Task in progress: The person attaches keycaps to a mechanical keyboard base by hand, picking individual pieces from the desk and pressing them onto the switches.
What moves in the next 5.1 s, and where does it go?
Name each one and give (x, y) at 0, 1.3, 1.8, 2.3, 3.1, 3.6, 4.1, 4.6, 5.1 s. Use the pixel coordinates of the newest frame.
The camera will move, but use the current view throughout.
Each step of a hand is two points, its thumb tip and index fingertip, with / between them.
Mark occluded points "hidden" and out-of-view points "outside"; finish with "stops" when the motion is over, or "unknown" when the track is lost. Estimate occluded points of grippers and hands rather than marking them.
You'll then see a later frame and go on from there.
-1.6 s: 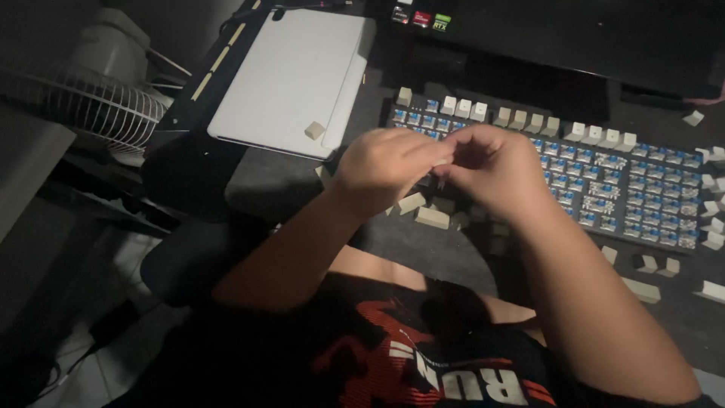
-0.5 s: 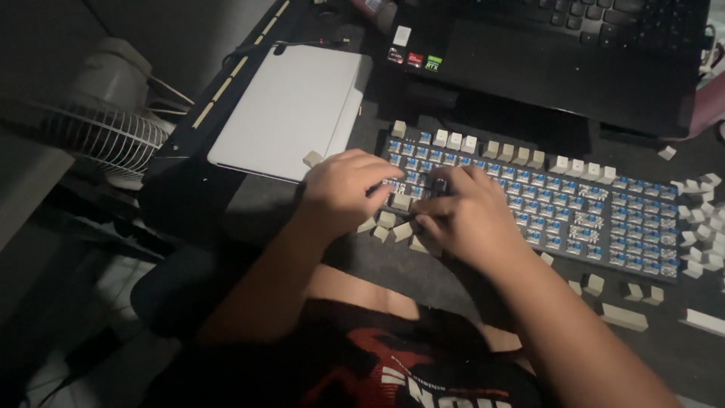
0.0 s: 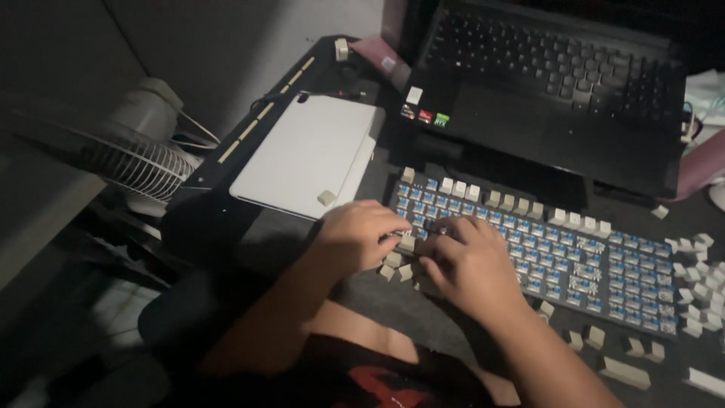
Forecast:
white spacebar keycap: (708, 382) (708, 382) (708, 382) (708, 382) (708, 382) (708, 382) (708, 382) (708, 382) outside
small beige keycap: (421, 247) (437, 242) stops
small beige keycap: (393, 260) (393, 260) (399, 261) (404, 255) (403, 234) (399, 231) (398, 232) hidden hidden
left hand: (398, 240)/(406, 226) (352, 204)/(369, 204) (404, 260)/(406, 253) (407, 264)/(400, 261) (404, 234)/(407, 227) (397, 225)/(397, 228) (395, 229)/(394, 230) (412, 235)/(408, 228) (405, 227)/(401, 226)
right hand: (428, 264)/(433, 250) (502, 265)/(509, 239) (499, 253)/(510, 231) (493, 260)/(499, 239) (495, 262)/(500, 244) (529, 256)/(536, 240) (532, 261)/(540, 246) (662, 303)/(669, 295) outside

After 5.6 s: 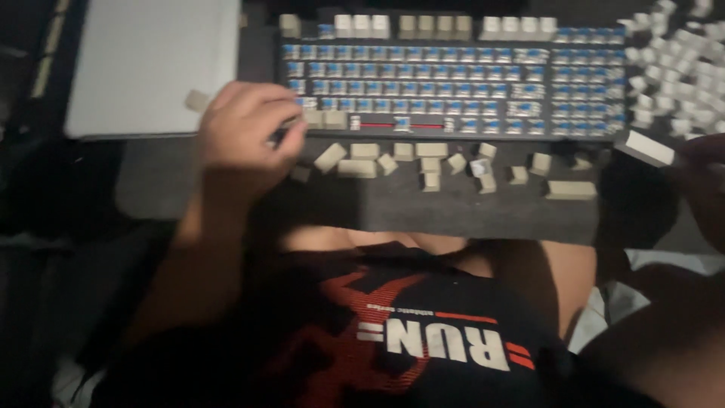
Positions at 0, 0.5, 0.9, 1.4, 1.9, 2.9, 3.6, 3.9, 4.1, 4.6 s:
white spacebar keycap: (668, 155) (398, 136) (400, 129) (423, 102) (418, 122) (408, 127) stops
left hand: (300, 122)/(295, 112) (367, 148)/(379, 124) (346, 119)/(353, 97) (333, 112)/(337, 90) (386, 140)/(390, 114) (361, 125)/(365, 121) (356, 142)/(384, 113) (358, 140)/(386, 125) (355, 134)/(387, 121) (356, 133)/(385, 118)
right hand: (666, 169)/(677, 161) (435, 143)/(421, 122) (427, 132)/(417, 117) (433, 126)/(424, 96) (450, 122)/(458, 89) (448, 133)/(453, 135) (450, 148)/(453, 115) (502, 135)/(495, 109) (538, 134)/(532, 111) (544, 127)/(533, 113)

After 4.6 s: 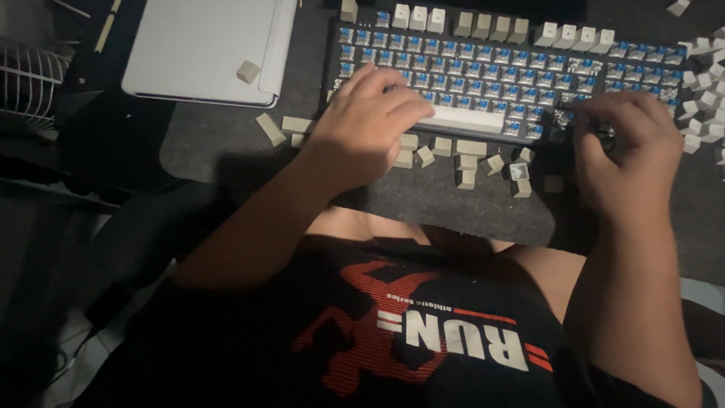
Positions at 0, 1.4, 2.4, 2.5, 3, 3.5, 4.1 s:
left hand: (396, 120)/(427, 107) (459, 205)/(453, 182) (447, 188)/(440, 172) (446, 186)/(439, 168) (433, 162)/(450, 138) (384, 140)/(400, 115) (391, 136)/(403, 121)
right hand: (592, 130)/(583, 114) (477, 186)/(471, 169) (475, 181)/(474, 173) (476, 179)/(473, 171) (528, 151)/(524, 130) (471, 165)/(465, 148) (556, 137)/(562, 117)

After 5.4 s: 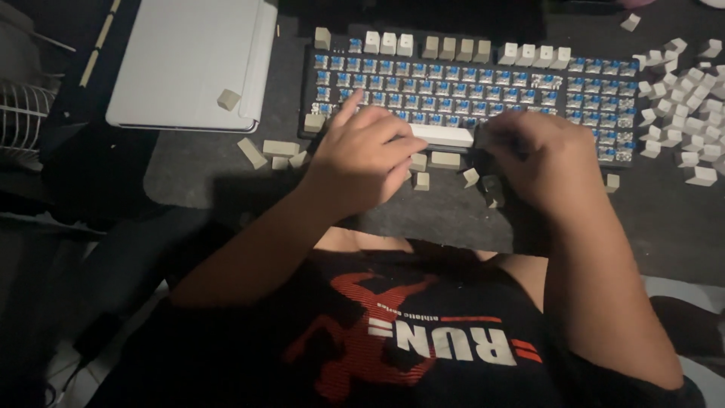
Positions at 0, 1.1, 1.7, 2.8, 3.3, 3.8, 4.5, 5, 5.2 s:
small beige keycap: hidden (500, 191) (500, 191) (500, 191) (501, 179) (516, 170) (481, 181) (459, 188) (453, 186)
left hand: (406, 161)/(418, 146) (391, 145)/(400, 131) (374, 141)/(383, 124) (381, 145)/(389, 130) (422, 166)/(438, 155) (463, 202)/(495, 153) (464, 193)/(483, 169) (454, 190)/(475, 176) (447, 183)/(473, 153)
right hand: (488, 146)/(493, 129) (501, 143)/(497, 144) (496, 152)/(501, 144) (523, 173)/(515, 149) (499, 195)/(502, 178) (523, 177)/(531, 158) (483, 195)/(498, 158) (463, 199)/(466, 178) (463, 197)/(467, 181)

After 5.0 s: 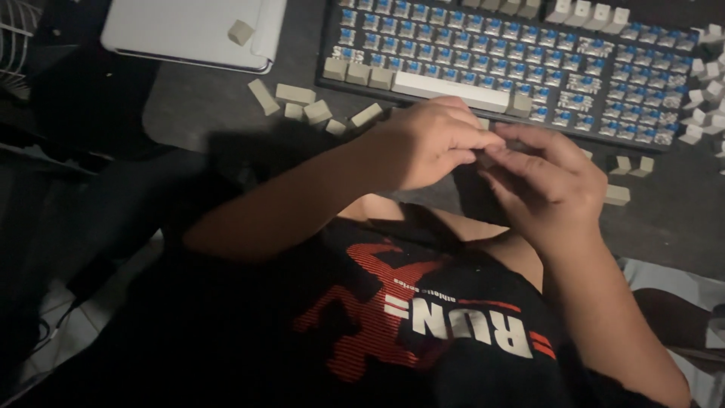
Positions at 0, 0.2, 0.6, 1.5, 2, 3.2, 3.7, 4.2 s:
long beige keycap: (263, 96) (263, 96) (263, 96) (256, 102) (251, 106) (242, 99) hidden hidden
left hand: (473, 157)/(499, 144) (468, 149)/(504, 118) (391, 69)/(417, 64) (313, 144)/(313, 94) (292, 140)/(292, 84) (280, 109)/(268, 99) (270, 105)/(273, 94) (276, 84)/(273, 66)
right hand: (482, 167)/(492, 145) (484, 166)/(494, 148) (479, 163)/(484, 153) (411, 157)/(404, 134) (375, 157)/(363, 131) (320, 134)/(314, 117) (353, 118)/(331, 99) (637, 66)/(644, 52)

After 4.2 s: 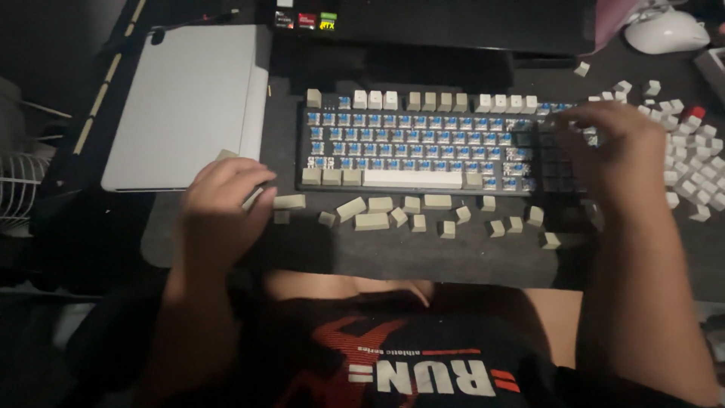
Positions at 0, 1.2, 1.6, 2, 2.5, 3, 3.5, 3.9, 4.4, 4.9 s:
medium-width beige keycap: hidden (363, 196) (362, 200) (329, 178) (286, 111) (292, 104) (306, 120) (310, 117) (311, 119) hidden
left hand: (271, 187)/(267, 174) (361, 212)/(357, 187) (360, 215)/(358, 191) (325, 192)/(326, 168) (292, 123)/(285, 94) (297, 113)/(289, 86) (307, 132)/(304, 105) (303, 126)/(304, 110) (303, 124)/(307, 111) (302, 133)/(307, 129)
right hand: (562, 130)/(563, 120) (378, 207)/(375, 179) (374, 212)/(376, 187) (385, 213)/(383, 187) (390, 209)/(383, 188) (384, 210)/(382, 194) (387, 207)/(383, 190) (390, 210)/(386, 194) (392, 212)/(390, 199) (395, 216)/(390, 200)

